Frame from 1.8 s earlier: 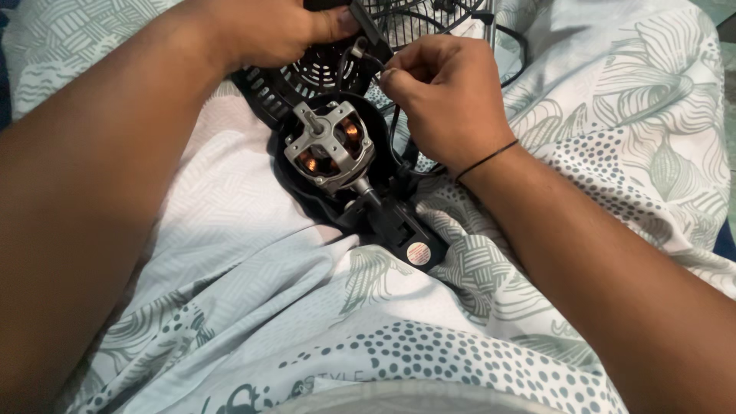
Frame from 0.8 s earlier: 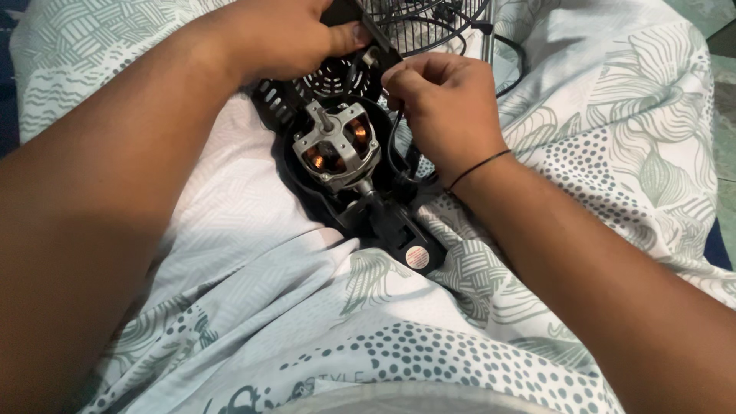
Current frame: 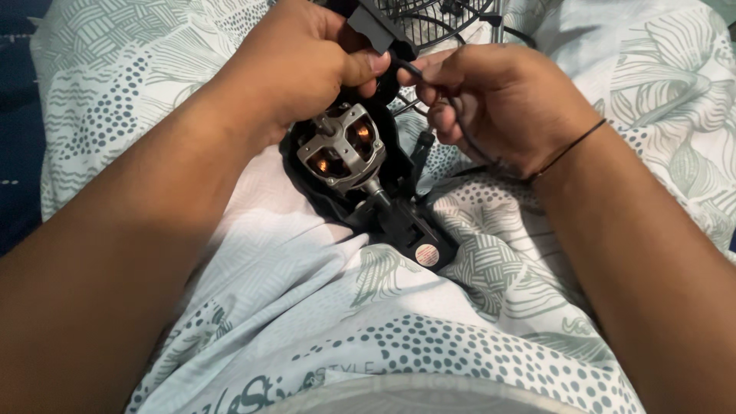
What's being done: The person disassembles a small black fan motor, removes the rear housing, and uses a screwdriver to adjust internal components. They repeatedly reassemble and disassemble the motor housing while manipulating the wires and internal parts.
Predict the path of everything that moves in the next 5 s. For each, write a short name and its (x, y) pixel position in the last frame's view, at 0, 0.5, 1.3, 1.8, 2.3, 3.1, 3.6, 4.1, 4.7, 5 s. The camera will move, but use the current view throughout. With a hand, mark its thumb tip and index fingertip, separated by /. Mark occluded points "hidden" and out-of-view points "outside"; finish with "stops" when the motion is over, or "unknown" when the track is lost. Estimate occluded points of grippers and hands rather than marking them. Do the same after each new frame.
black vented plastic motor cover: (368, 40) (362, 32) (353, 40) (346, 35) (354, 42) (374, 73) (368, 81) (372, 81) (378, 86) (377, 90)
black power cord: (460, 124) (471, 130) (483, 103) (469, 86) (447, 96) (395, 131) (384, 157) (390, 156) (404, 169) (405, 180)
left hand: (382, 61)/(376, 78) (384, 55)/(373, 79) (362, 39)/(361, 54) (353, 27)/(352, 46) (372, 56)/(369, 58) (377, 117)/(379, 106) (349, 123)/(365, 109) (355, 126)/(369, 113) (382, 162)/(374, 131) (375, 154)/(375, 134)
right hand: (435, 69)/(416, 85) (426, 81)/(417, 78) (493, 110)/(461, 121) (498, 108)/(513, 137) (465, 129)/(473, 126) (419, 144)/(415, 158) (399, 179)/(413, 184) (408, 168)/(413, 173) (402, 176)/(420, 187) (417, 185)/(416, 189)

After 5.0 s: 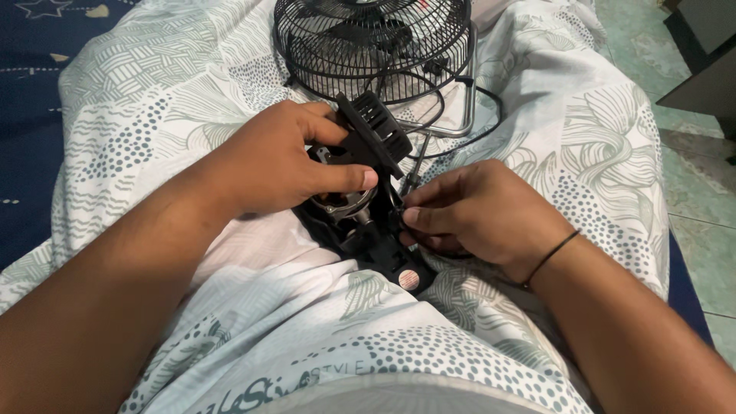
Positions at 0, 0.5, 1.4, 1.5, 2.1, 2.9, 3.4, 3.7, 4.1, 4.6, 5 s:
black vented plastic motor cover: (373, 132) (380, 137) (412, 122) (418, 109) (454, 78) (452, 96) (449, 93) (447, 99) (430, 119) (385, 145) (378, 151)
fan motor in black housing: (347, 207) (347, 207) (371, 180) (370, 180) (380, 177) (381, 180) (380, 181) (375, 181) (366, 188) (367, 212) (370, 221)
black power cord: (398, 205) (404, 199) (470, 256) stops
left hand: (369, 185)/(369, 167) (372, 192)/(361, 165) (355, 247)/(364, 125) (358, 247)/(363, 127) (381, 243)/(388, 133) (378, 252)/(386, 144) (385, 242)/(387, 140) (382, 233)/(383, 142) (384, 233)/(383, 152) (378, 248)/(383, 151) (382, 255)/(390, 182)
right hand: (403, 213)/(403, 216) (402, 209)/(410, 214) (417, 85)/(403, 128) (430, 94)/(412, 114) (460, 99)/(436, 106) (453, 105)/(433, 120) (434, 108)/(432, 112) (432, 125)/(426, 125) (416, 172)/(445, 123) (378, 215)/(407, 155) (365, 218)/(413, 171)

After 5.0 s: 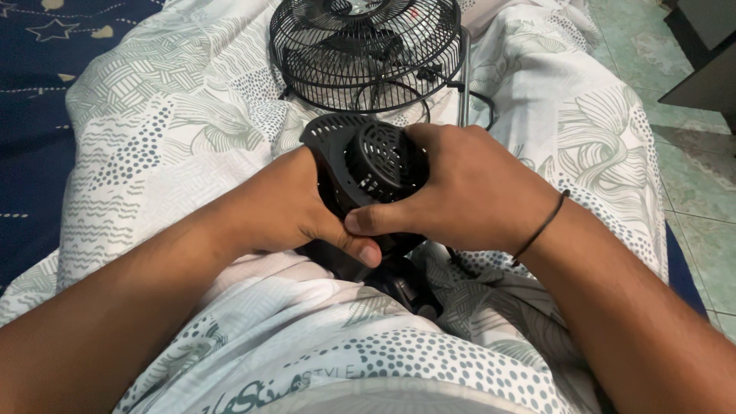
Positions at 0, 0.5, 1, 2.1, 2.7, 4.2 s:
black vented plastic motor cover: (370, 161) (368, 171) (372, 171) (352, 179) (347, 186) (371, 186)
fan motor in black housing: (362, 230) (370, 238) (373, 245) (356, 245) stops
black power cord: (462, 267) (462, 267) (462, 267) (462, 267) hidden (423, 222)
left hand: (375, 264)/(383, 190) (366, 268)/(377, 214) (361, 260)/(372, 196) (339, 150)/(362, 160) (351, 163)/(363, 172) (385, 244)/(382, 136)
right hand: (357, 227)/(406, 179) (386, 244)/(395, 145) (391, 244)/(390, 152) (356, 242)/(375, 137) (341, 249)/(390, 178) (401, 247)/(410, 226)

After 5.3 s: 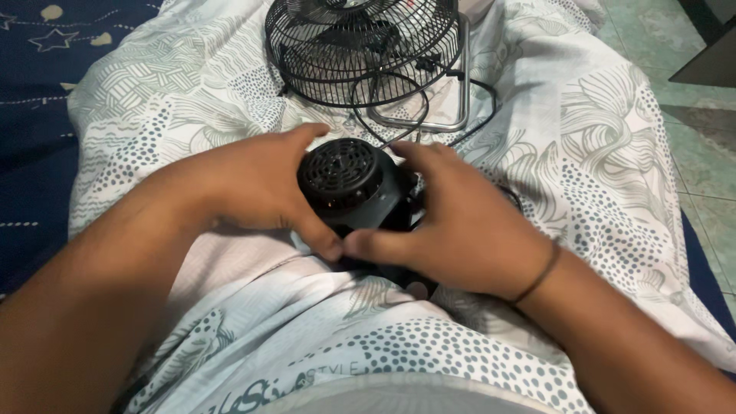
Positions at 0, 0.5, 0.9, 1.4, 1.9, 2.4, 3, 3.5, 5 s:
black vented plastic motor cover: (348, 184) (385, 103) (367, 68) (304, 75) (309, 66) (302, 67) (301, 66) (308, 67) (313, 62)
fan motor in black housing: (362, 230) (347, 200) stops
black-handled screwdriver: hidden hidden hidden hidden (456, 45) (400, 164) (406, 154) (414, 138) (402, 145)
left hand: (334, 256)/(332, 145) (368, 95)/(311, 50) (374, 120)/(367, 136) (320, 116)/(332, 122) (334, 112)/(335, 108) (337, 105)/(333, 100) (338, 105)/(337, 102) (340, 102)/(333, 91) (338, 105)/(337, 97)
right hand: (348, 246)/(385, 138) (414, 124)/(402, 143) (401, 89)/(377, 108) (408, 147)/(441, 165) (458, 5)/(455, 19) (388, 136)/(381, 167) (400, 127)/(379, 151) (408, 113)/(375, 135) (406, 162)/(407, 144)

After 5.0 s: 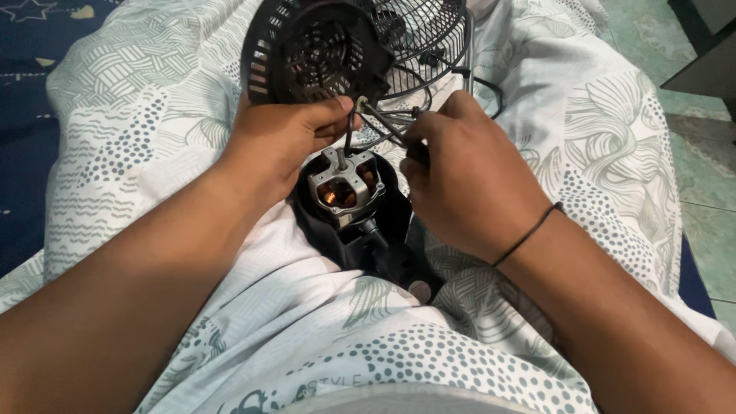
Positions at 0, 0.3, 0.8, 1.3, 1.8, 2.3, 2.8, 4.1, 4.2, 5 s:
black vented plastic motor cover: (319, 53) (310, 51) (330, 61) (337, 69) (349, 81) (361, 95) (356, 86) (340, 79) (343, 80) (344, 70)
black-handled screwdriver: (409, 145) (485, 104) (434, 92) (430, 95) (436, 111) (420, 108) (416, 109) (415, 109) (418, 109) (430, 114)
black power cord: (430, 167) (430, 167) (430, 167) (430, 167) (430, 167) (412, 149) (412, 151) (412, 149) stops
left hand: (343, 100)/(342, 91) (340, 103)/(343, 99) (359, 110)/(364, 109) (357, 126)/(359, 117) (379, 115)/(272, 37) (363, 136)/(374, 116) (365, 132)/(367, 123) (367, 124)/(361, 118) (367, 129)/(365, 121) (366, 127)/(361, 115)
right hand: (413, 162)/(415, 143) (446, 65)/(445, 75) (393, 107)/(392, 94) (397, 115)/(394, 105) (404, 97)/(405, 115) (388, 99)/(396, 122) (386, 100)/(395, 123) (383, 93)/(385, 115) (384, 93)/(396, 122) (394, 87)/(400, 123)

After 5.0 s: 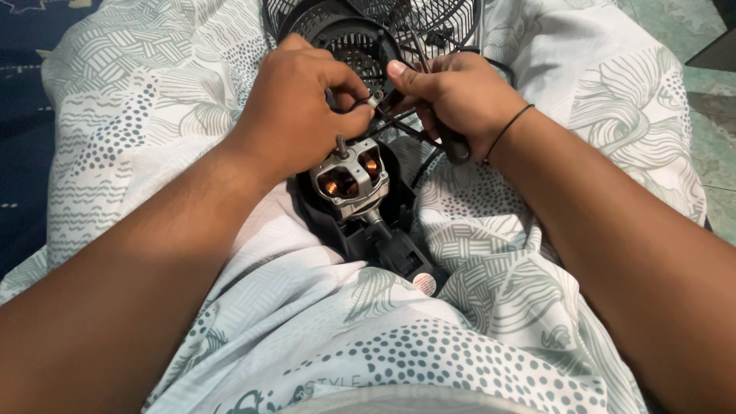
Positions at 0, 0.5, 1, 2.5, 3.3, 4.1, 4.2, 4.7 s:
black vented plastic motor cover: (343, 52) (341, 55) (359, 88) (349, 76) (359, 83) (363, 87) (362, 86) (356, 76)
black-handled screwdriver: (435, 98) (432, 97) (412, 88) (428, 98) (427, 95) (412, 96) (412, 93) (392, 116)
black power cord: (412, 131) (409, 132) (420, 171) (421, 163) (420, 164) (413, 175) (413, 174) hidden
left hand: (366, 112)/(361, 99) (364, 110)/(365, 99) (364, 125)/(365, 115) (357, 111)/(373, 109) (370, 116)/(370, 110) (364, 109)/(365, 107) (363, 109)/(364, 107) (359, 113)/(355, 105)
right hand: (396, 69)/(403, 108) (390, 65)/(396, 94) (382, 119)/(402, 80) (392, 116)/(391, 91) (399, 113)/(408, 110) (385, 106)/(391, 103) (383, 105)/(389, 101) (383, 118)/(396, 114)

